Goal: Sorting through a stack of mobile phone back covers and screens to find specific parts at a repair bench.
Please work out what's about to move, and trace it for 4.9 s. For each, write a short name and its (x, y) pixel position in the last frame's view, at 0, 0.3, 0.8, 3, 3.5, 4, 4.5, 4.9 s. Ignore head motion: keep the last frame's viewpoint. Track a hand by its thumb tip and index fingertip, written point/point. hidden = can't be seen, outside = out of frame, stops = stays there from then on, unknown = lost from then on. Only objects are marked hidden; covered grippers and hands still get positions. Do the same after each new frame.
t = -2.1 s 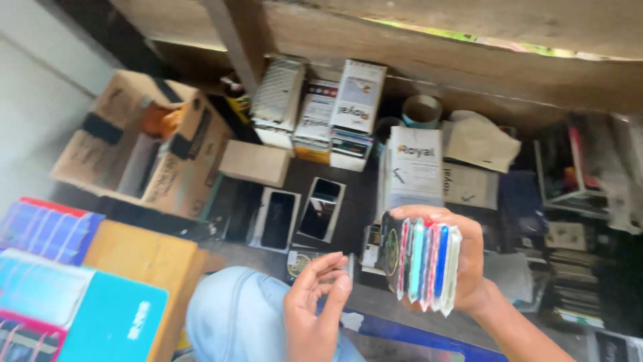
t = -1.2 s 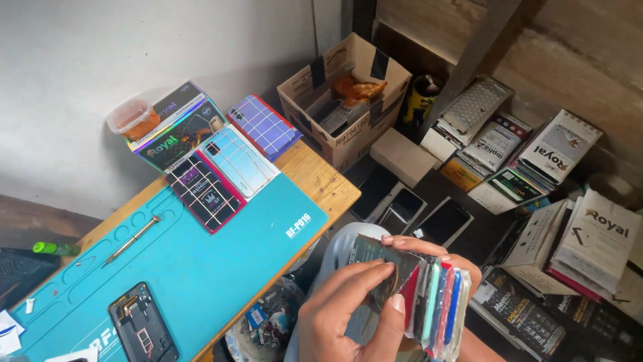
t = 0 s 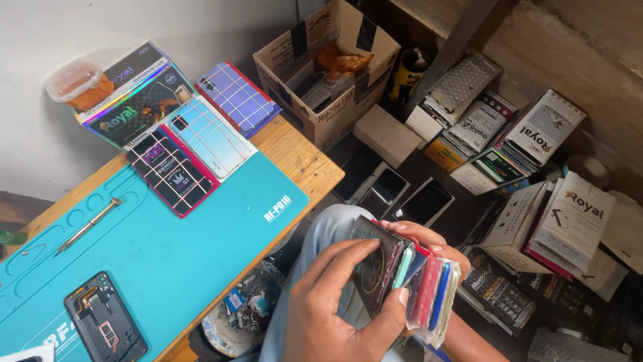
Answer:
stack of assorted sleeved phone parts: (414, 284) (415, 281) (403, 275) hidden hidden (408, 257) (408, 257) (421, 258)
stack of white Royal sleeves: (606, 274) (606, 274) (606, 274) (573, 251) (569, 253) (581, 258) (587, 260) outside
left hand: (396, 291)/(379, 242) (409, 292)/(392, 245) (410, 292)/(379, 237) unknown
right hand: (409, 306)/(433, 257) (419, 290)/(438, 255) (421, 269)/(425, 240) (561, 257)/(581, 232) (552, 252)/(572, 233) (563, 259)/(582, 231) (575, 267)/(582, 236) outside

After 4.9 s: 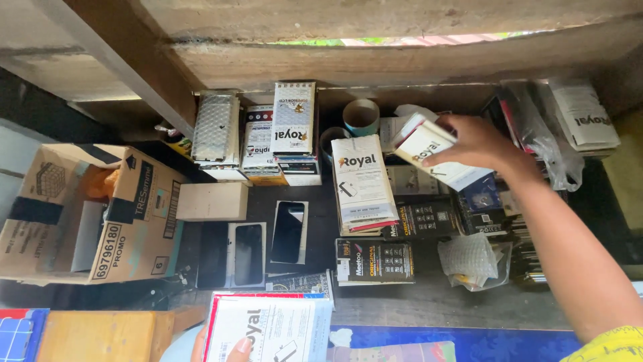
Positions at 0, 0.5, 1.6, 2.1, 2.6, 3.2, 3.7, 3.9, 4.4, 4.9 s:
stack of assorted sleeved phone parts: (269, 328) outside outside outside outside outside outside outside outside outside
stack of white Royal sleeves: (442, 153) (363, 274) outside outside outside outside outside outside outside outside
red and blue bubble pouch: hidden (367, 278) outside outside outside outside outside outside outside outside
left hand: (254, 324)/(233, 313) outside outside outside outside outside outside outside outside outside
right hand: (428, 165)/(430, 137) (373, 308)/(342, 251) outside outside outside outside outside outside outside outside

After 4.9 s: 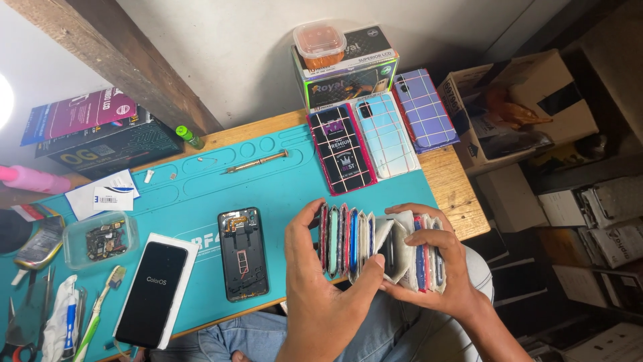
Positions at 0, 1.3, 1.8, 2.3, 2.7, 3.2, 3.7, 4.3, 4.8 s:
stack of assorted sleeved phone parts: (347, 242) (355, 240) (360, 240) (349, 239) (330, 231) (334, 228) (328, 224) (331, 223) (350, 239)
stack of white Royal sleeves: (410, 251) (414, 253) (427, 254) (420, 255) (393, 259) (390, 261) (390, 254) (389, 251) (404, 234)
blue-edged phone screen assembly with orange flex cable: hidden hidden (419, 253) (402, 254) (372, 250) (369, 237) (362, 235) (361, 233) (376, 208)
red and blue bubble pouch: (423, 259) (414, 258) (416, 254) (403, 256) (372, 255) (372, 247) (364, 253) (366, 255) (384, 232)
left hand: (374, 258)/(322, 204) (402, 255)/(333, 195) (398, 260)/(337, 195) (385, 259)/(325, 192) (357, 256)/(366, 245) (368, 253)/(368, 253) (360, 244)/(359, 247) (352, 236)/(355, 235) (368, 258)/(352, 203)
right hand: (381, 283)/(408, 240) (396, 293)/(408, 229) (408, 285)/(427, 224) (391, 291)/(418, 222) (363, 283)/(381, 222) (363, 288)/(377, 225) (358, 283)/(376, 215) (359, 272)/(371, 217) (376, 250)/(384, 196)

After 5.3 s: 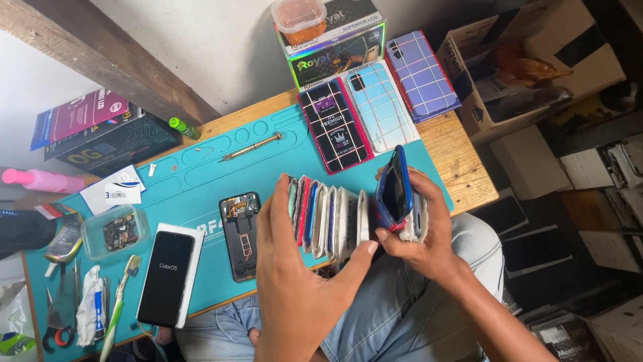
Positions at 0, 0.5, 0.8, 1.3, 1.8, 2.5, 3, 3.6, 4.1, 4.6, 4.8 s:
stack of assorted sleeved phone parts: (323, 218) (340, 212) (343, 218) (335, 221) stops
stack of white Royal sleeves: (415, 216) (516, 221) (557, 223) (403, 263) (387, 269) (368, 277) (378, 275) (401, 266) (383, 296) (419, 342) (436, 361)
blue-edged phone screen assembly with orange flex cable: (397, 186) (531, 160) (523, 162) (350, 249) (300, 262) (285, 248) (281, 241) (284, 245) (276, 249) (254, 249) (259, 251)
red and blue bubble pouch: (388, 209) (466, 201) (477, 252) (386, 326) (374, 335) (362, 336) (375, 331) (394, 320) (366, 343) (374, 333) (383, 326)
left hand: (369, 243)/(283, 176) (309, 216)/(269, 190) (311, 221)/(290, 193) (301, 260)/(322, 248) (257, 258)/(271, 262) (268, 255)/(277, 233) (256, 243)/(265, 238) (306, 285)/(268, 233) (287, 283)/(257, 228) (273, 283)/(244, 245) (277, 285)/(247, 238)
right hand: (378, 230)/(403, 174) (478, 214)/(523, 157) (524, 231)/(461, 174) (399, 279)/(329, 279) (375, 273)/(335, 351) (370, 281)/(312, 321) (383, 279)/(331, 316) (407, 273)/(349, 305) (385, 345)/(343, 295) outside/(396, 293) outside/(444, 316)

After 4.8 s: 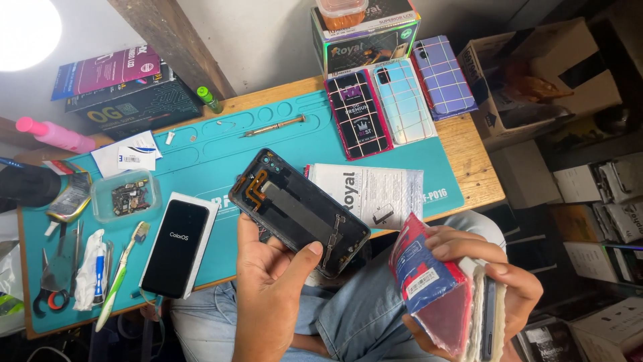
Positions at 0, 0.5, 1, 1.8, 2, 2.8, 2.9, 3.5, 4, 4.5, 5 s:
stack of white Royal sleeves: (484, 312) (496, 312) (543, 290) (566, 216) (561, 220) (609, 212) (569, 191) (499, 336) (567, 344) (578, 336) (586, 329)
blue-edged phone screen assembly with orange flex cable: (299, 213) (303, 213) (312, 211) (313, 217) (316, 216) (316, 218) (313, 215) (292, 203) (314, 181) (357, 185) (372, 178)
red and blue bubble pouch: (430, 282) (439, 274) (496, 226) (517, 150) (515, 157) (515, 173) (479, 185) (437, 277) (492, 265) (501, 259) (513, 255)
left hand: (317, 246)/(286, 201) (320, 246)/(288, 198) (329, 244)/(300, 199) (331, 248)/(294, 196) (333, 246)/(294, 194) (335, 248)/(303, 199) (331, 247)/(298, 199) (308, 231)/(275, 187) (324, 203)/(311, 171) (343, 207)/(349, 160) (374, 210)/(353, 154)
right hand: (410, 327)/(495, 269) (407, 310)/(517, 276) (444, 239)/(594, 265) (453, 157)/(530, 173) (449, 166)/(523, 171) (467, 186)/(630, 161) (457, 205)/(545, 127) (388, 305)/(531, 293) (419, 279)/(620, 314) (429, 271)/(624, 302) (440, 272)/(631, 296)

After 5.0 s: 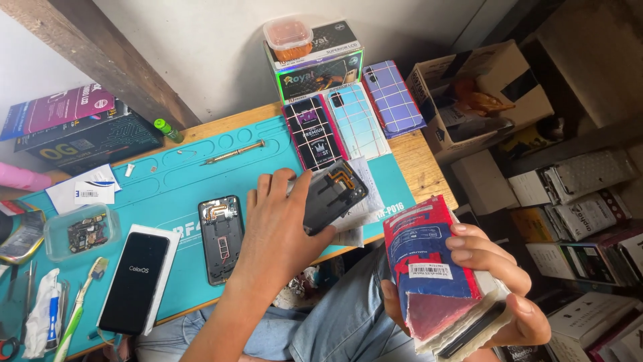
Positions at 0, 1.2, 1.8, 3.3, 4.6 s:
stack of white Royal sleeves: (472, 327) (366, 346) (426, 189) (345, 237) (345, 237)
red and blue bubble pouch: (430, 263) (315, 327) (264, 298) (249, 264) (261, 285)
left hand: (331, 228)/(307, 175) (268, 304)/(267, 295) (200, 289)/(192, 284) (187, 250)/(217, 232) (168, 283)/(200, 247)
right hand: (377, 284)/(514, 293) (346, 315)/(302, 294) (383, 225)/(380, 170) (250, 306)/(201, 247) (266, 319)/(233, 247)

